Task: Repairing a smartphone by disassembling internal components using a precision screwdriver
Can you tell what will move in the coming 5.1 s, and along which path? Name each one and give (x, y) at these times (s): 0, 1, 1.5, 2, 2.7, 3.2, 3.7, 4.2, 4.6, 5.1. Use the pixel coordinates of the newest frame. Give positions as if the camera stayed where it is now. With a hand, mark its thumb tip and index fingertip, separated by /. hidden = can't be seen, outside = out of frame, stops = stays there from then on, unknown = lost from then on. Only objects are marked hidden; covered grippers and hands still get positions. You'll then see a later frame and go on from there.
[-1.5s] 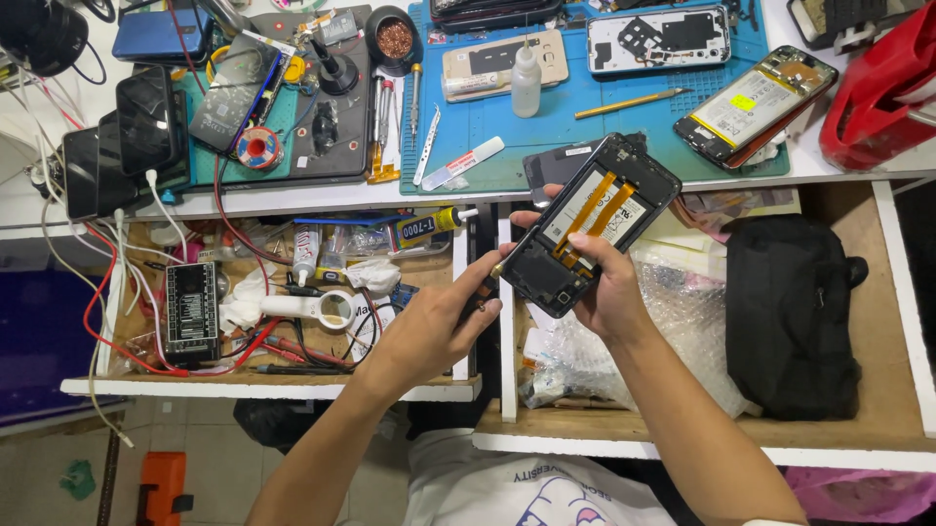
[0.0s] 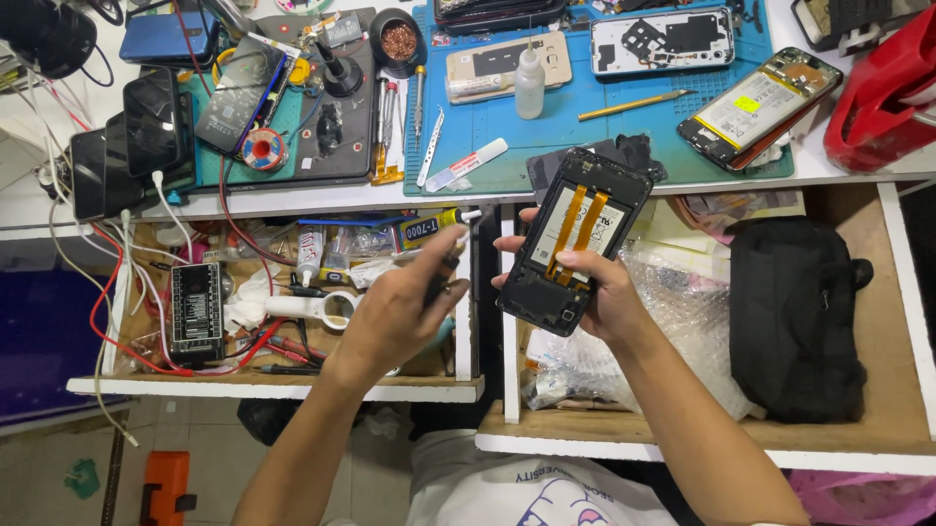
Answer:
opened black smartphone with orange flex cables: (575, 241) (637, 214) (638, 213) (659, 217) (662, 216) (645, 217) (625, 219) (622, 211) (629, 208) (687, 284)
orange and black rotary tool: (443, 275) (425, 296) (435, 296) (495, 362) (495, 337) (495, 318) (471, 296) (348, 305) (421, 375) (437, 375)
left hand: (458, 289)/(465, 227) (448, 369)/(380, 248) (461, 371)/(402, 244) (513, 348)/(520, 291) (501, 319)/(508, 268) (504, 325)/(515, 274) (466, 314)/(489, 267) (354, 290)/(337, 246) (418, 385)/(424, 329) (430, 365)/(475, 353)
right hand: (560, 267)/(522, 218) (627, 221)/(611, 169) (629, 220)/(615, 169) (638, 225)/(647, 166) (646, 221)/(656, 163) (629, 224)/(631, 168) (609, 233)/(596, 177) (602, 225)/(587, 174) (617, 218)/(610, 184) (676, 296)/(680, 267)

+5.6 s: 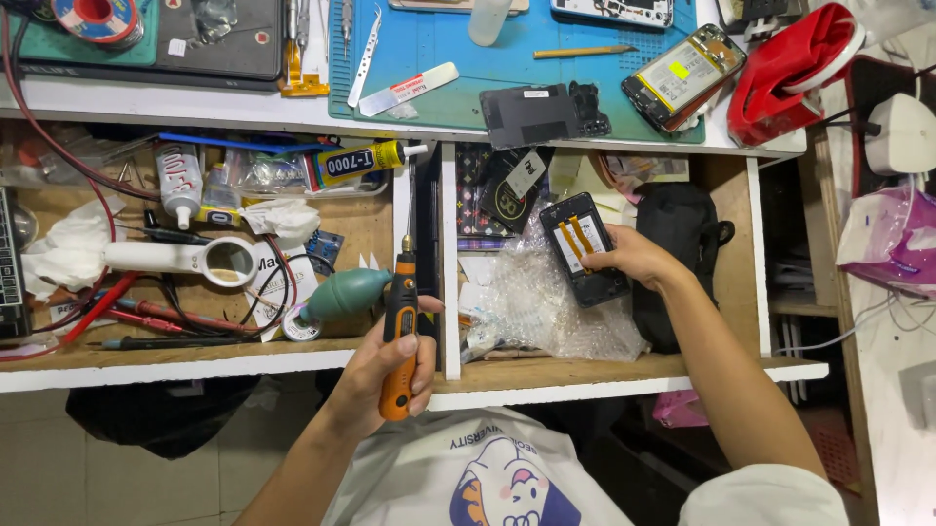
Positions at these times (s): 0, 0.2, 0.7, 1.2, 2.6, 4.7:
opened black smartphone with orange flex cables: (584, 248) (581, 248) (587, 232) (591, 210) (613, 215) hidden
orange and black rotary tool: (399, 333) (412, 332) (411, 322) (424, 298) (579, 170) hidden
white handheld magnifier: (181, 259) (181, 259) (181, 259) (181, 259) (181, 259) (148, 295)
left hand: (415, 342)/(439, 311) (431, 346)/(454, 310) (431, 344)/(450, 290) (445, 349)/(424, 258) (87, 325)/(87, 310) (200, 292)/(144, 271)
right hand: (583, 264)/(576, 246) (578, 262)/(573, 245) (646, 253)/(604, 221) (588, 187)/(582, 172) (644, 204)/(631, 160) unknown

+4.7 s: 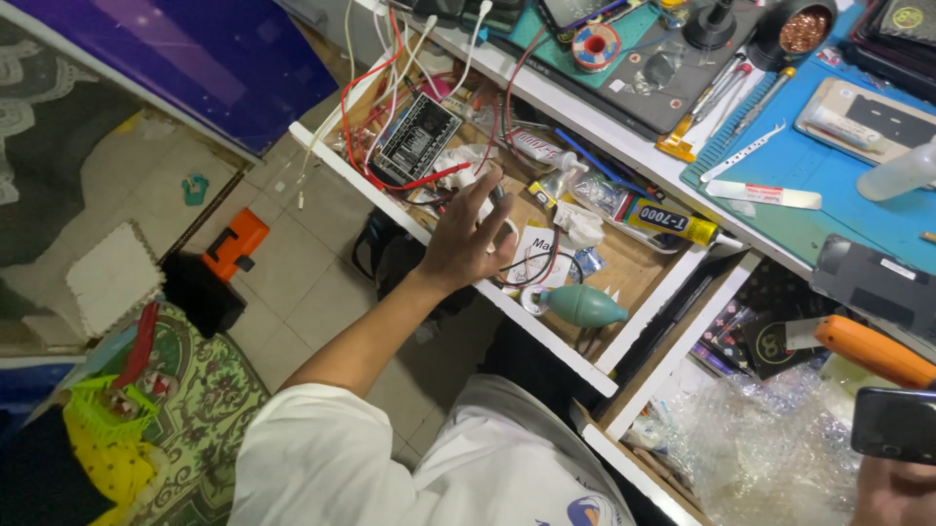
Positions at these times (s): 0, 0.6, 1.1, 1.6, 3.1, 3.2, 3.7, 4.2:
opened black smartphone with orange flex cables: hidden (902, 419) outside (756, 136) (612, 159) (624, 175) outside outside
orange and black rotary tool: hidden (882, 356) (832, 304) (658, 126) hidden hidden (553, 272) (553, 272)
off-white charging cable: (325, 124) (258, 30) (485, 80) (414, 87) (460, 98) (470, 104) (485, 159) (485, 159)
left hand: (514, 230)/(517, 197) (222, 83)/(210, 72) (539, 139)/(547, 125) (539, 119)/(548, 104) (547, 200)/(572, 184) (548, 203)/(574, 195) (525, 229)/(540, 225) (726, 361)/(699, 373)

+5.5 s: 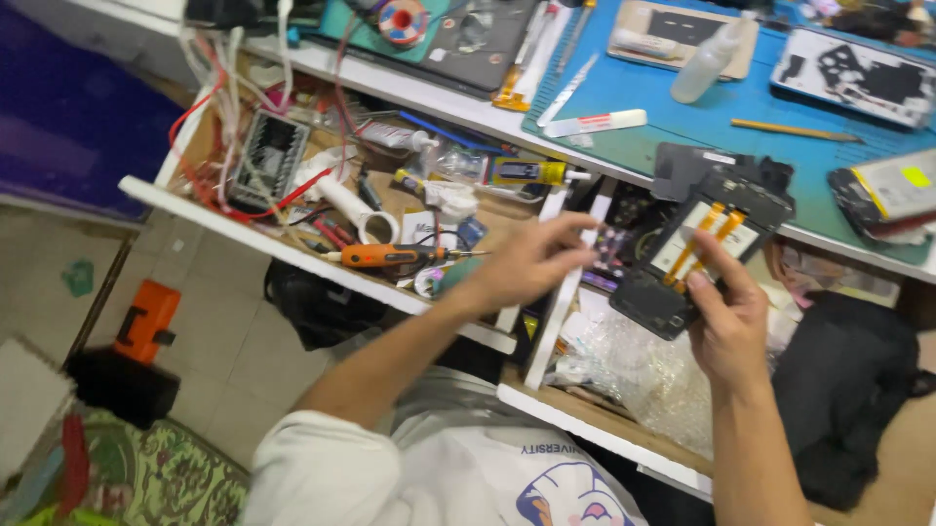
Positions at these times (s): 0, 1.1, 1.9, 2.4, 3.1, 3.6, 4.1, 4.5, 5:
opened black smartphone with orange flex cables: (702, 251) (791, 247) (707, 278) (726, 286) (686, 291) (684, 297) (700, 292) stops
black precision screwdriver: hidden (434, 164) (657, 199) (617, 153) (736, 212) (746, 248) (751, 237) (755, 229) (760, 220)
left hand: (594, 257)/(608, 234) (467, 198)/(471, 199) (700, 248)/(661, 221) (620, 141)/(625, 136) (768, 229)/(769, 197) (779, 251)/(808, 226) (788, 234)/(789, 218) (774, 236)/(806, 237) (784, 237)/(784, 219)
right hand: (693, 275)/(701, 237) (781, 270)/(817, 231) (722, 275)/(819, 219) (724, 266)/(763, 231) (691, 281)/(744, 224) (684, 279)/(732, 220) (693, 276)/(750, 218) (698, 277)/(746, 226) (703, 280)/(755, 222)

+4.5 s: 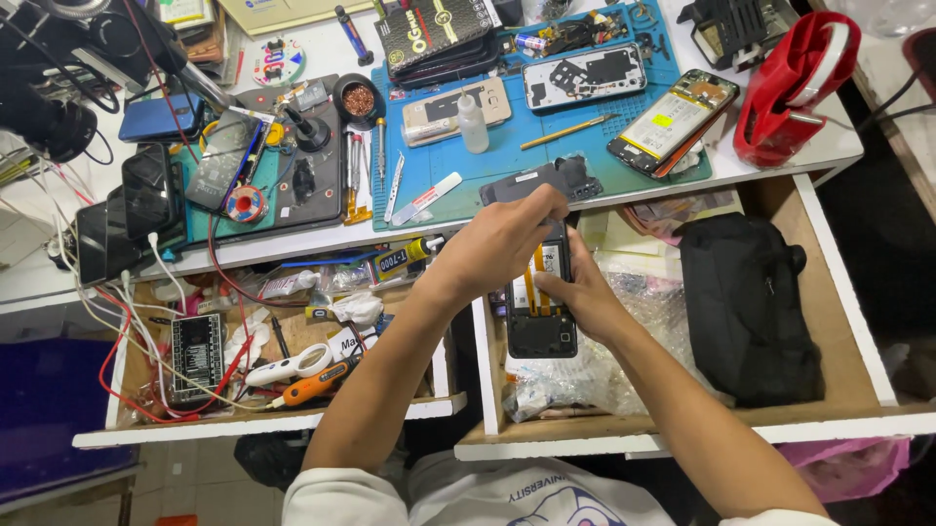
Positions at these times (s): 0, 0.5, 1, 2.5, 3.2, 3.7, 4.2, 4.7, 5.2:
black precision screwdriver: (518, 230) (521, 221) (523, 206) (529, 206) (541, 220) (536, 213) stops
left hand: (541, 225)/(559, 215) (543, 223)/(534, 212) (535, 202)/(524, 200) (535, 218)/(544, 197) (565, 229)/(574, 173) (567, 217)/(554, 157) (565, 211)/(551, 158) (565, 216)/(556, 155) (565, 214)/(561, 154)
right hand: (528, 276)/(539, 222) (531, 277)/(543, 216) (529, 275)/(541, 215) (546, 270)/(585, 190) (539, 266)/(565, 196) (535, 260)/(558, 190) (538, 264)/(559, 196) (540, 267)/(563, 198) (540, 259)/(563, 192)

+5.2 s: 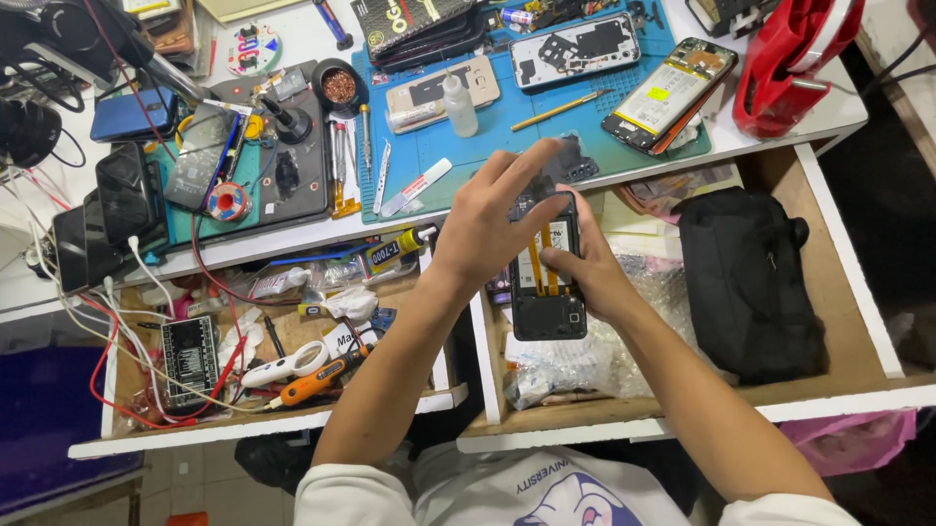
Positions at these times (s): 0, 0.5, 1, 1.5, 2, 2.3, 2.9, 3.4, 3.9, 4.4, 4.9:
black precision screwdriver: (529, 197) (533, 190) (532, 191) (532, 192) (546, 209) (543, 208) hidden hidden hidden hidden hidden
left hand: (562, 201)/(556, 137) (560, 191)/(559, 132) (562, 189)/(562, 135) (550, 204)/(544, 145) (567, 212)/(568, 165) (561, 208)/(566, 163) (556, 220)/(601, 194) (568, 208)/(591, 190) (588, 190)/(559, 181) (587, 186)/(563, 171) (586, 188)/(566, 170)
right hand: (537, 249)/(559, 177) (538, 254)/(561, 186) (540, 250)/(558, 183) (569, 247)/(563, 186) (544, 258)/(565, 194) (549, 251)/(568, 192) (542, 255)/(561, 198) (553, 248)/(569, 197) (537, 258)/(554, 196) (531, 255)/(557, 191) (533, 253)/(552, 188)

